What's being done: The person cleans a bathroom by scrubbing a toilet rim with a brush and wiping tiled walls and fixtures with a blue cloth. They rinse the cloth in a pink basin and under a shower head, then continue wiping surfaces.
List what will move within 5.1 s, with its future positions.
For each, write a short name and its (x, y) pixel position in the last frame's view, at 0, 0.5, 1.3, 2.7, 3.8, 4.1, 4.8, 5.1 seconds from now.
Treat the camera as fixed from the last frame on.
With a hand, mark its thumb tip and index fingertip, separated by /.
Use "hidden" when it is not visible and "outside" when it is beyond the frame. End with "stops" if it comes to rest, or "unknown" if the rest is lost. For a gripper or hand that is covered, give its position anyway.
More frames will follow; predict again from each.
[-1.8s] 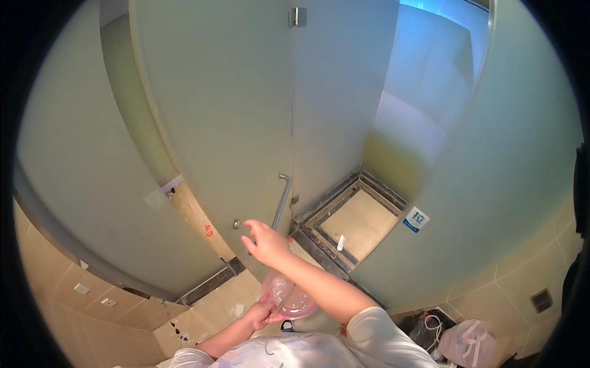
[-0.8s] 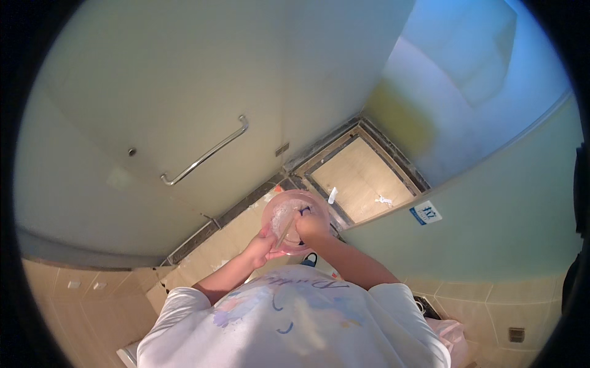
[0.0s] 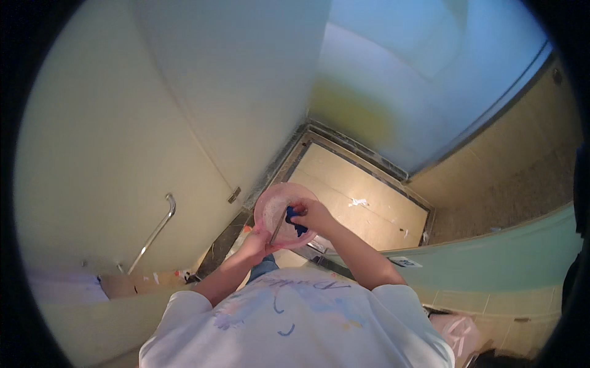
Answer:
pink plastic basin: (286, 215) (298, 160) (315, 173) (400, 138) (453, 164) (472, 172) (488, 199) (490, 208)
blue cloth: (295, 220) (309, 160) (317, 186) (390, 149) (446, 167) (460, 179) (486, 200) (488, 210)
small thin scrub brush: (277, 226) (287, 167) (306, 177) (389, 130) (453, 163) (468, 175) (497, 200) (496, 215)
left hand: (272, 228)/(274, 218) (280, 167)/(284, 162) (293, 180)/(302, 173) (382, 138)/(391, 135) (445, 154)/(449, 158) (465, 163)/(470, 169) (485, 188)/(485, 193) (487, 197)/(487, 201)
right hand: (296, 221)/(292, 206) (319, 170)/(323, 155) (321, 186)/(324, 186) (397, 144)/(395, 144) (451, 166)/(449, 170) (465, 182)/(464, 185) (497, 201)/(495, 205) (498, 216)/(494, 221)

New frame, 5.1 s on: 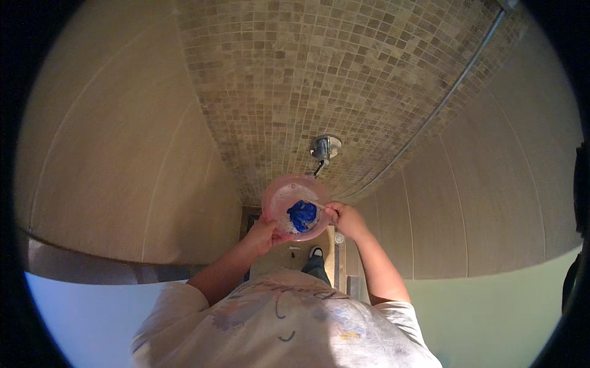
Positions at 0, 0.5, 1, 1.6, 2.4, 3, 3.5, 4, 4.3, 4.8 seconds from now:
pink plastic basin: (296, 208) (308, 189) (309, 193) (300, 185) (287, 187) (288, 180) (286, 182) (286, 183) (303, 187) (302, 186)
blue cloth: (301, 215) (314, 192) (314, 197) (306, 190) (292, 197) (293, 188) (291, 191) (291, 192) (310, 187) (302, 188)
small thin scrub brush: (319, 206) (346, 152) (344, 152) (324, 163) (318, 151) (322, 146) (318, 145) (323, 145) (317, 152) (305, 158)
left hand: (280, 223)/(280, 212) (299, 203)/(294, 199) (297, 210)/(286, 201) (291, 187)/(290, 187) (281, 191)/(287, 187) (286, 185)/(294, 181) (284, 186)/(288, 179) (279, 189)/(285, 187) (282, 186)/(289, 182) (277, 188)/(282, 184)
right hand: (326, 208)/(328, 209) (354, 156)/(358, 162) (352, 154)/(356, 159) (324, 171)/(320, 177) (321, 151)/(315, 151) (322, 145)/(318, 146) (318, 145)/(313, 145) (321, 147)/(316, 147) (311, 154)/(303, 157) (297, 162)/(287, 165)

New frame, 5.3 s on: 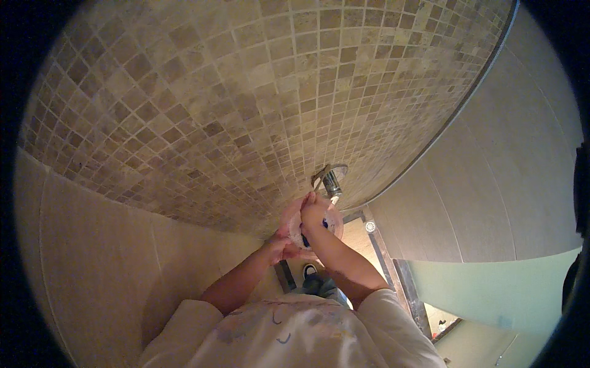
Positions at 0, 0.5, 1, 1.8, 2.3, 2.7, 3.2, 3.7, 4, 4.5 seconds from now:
pink plastic basin: (313, 228) (314, 230) (317, 230) (319, 233) (318, 236) (316, 234) (321, 232) (320, 231) (322, 230) (326, 229)
small thin scrub brush: (318, 184) (323, 196) (326, 193) (323, 193) (323, 196) (326, 197) (311, 199) (305, 196) (308, 195) (315, 191)
left hand: (291, 241)/(296, 235) (302, 240)/(304, 231) (304, 240)/(306, 233) (303, 241)/(306, 234) (302, 241)/(305, 236) (299, 244)/(302, 236) (294, 238)/(297, 227) (292, 239)/(293, 232) (291, 240)/(292, 233) (295, 236)/(297, 227)
right hand: (310, 194)/(306, 198) (329, 207)/(333, 209) (335, 201)/(340, 204) (332, 204)/(337, 208) (331, 206)/(337, 209) (335, 208)/(341, 213) (305, 205)/(302, 212) (299, 201)/(295, 207) (300, 199)/(298, 206) (308, 196)/(307, 201)

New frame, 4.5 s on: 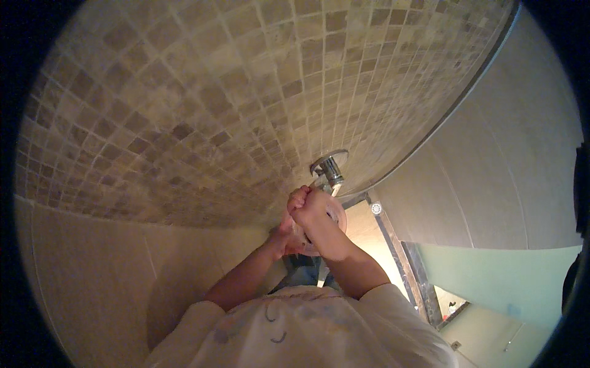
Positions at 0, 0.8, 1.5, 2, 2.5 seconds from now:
small thin scrub brush: (315, 180) (348, 178) (341, 173) (348, 169) (338, 175)
right hand: (308, 186)/(308, 193) (362, 176)/(368, 177) (349, 171)/(360, 169) (357, 167)/(366, 166) (349, 172)/(358, 171)

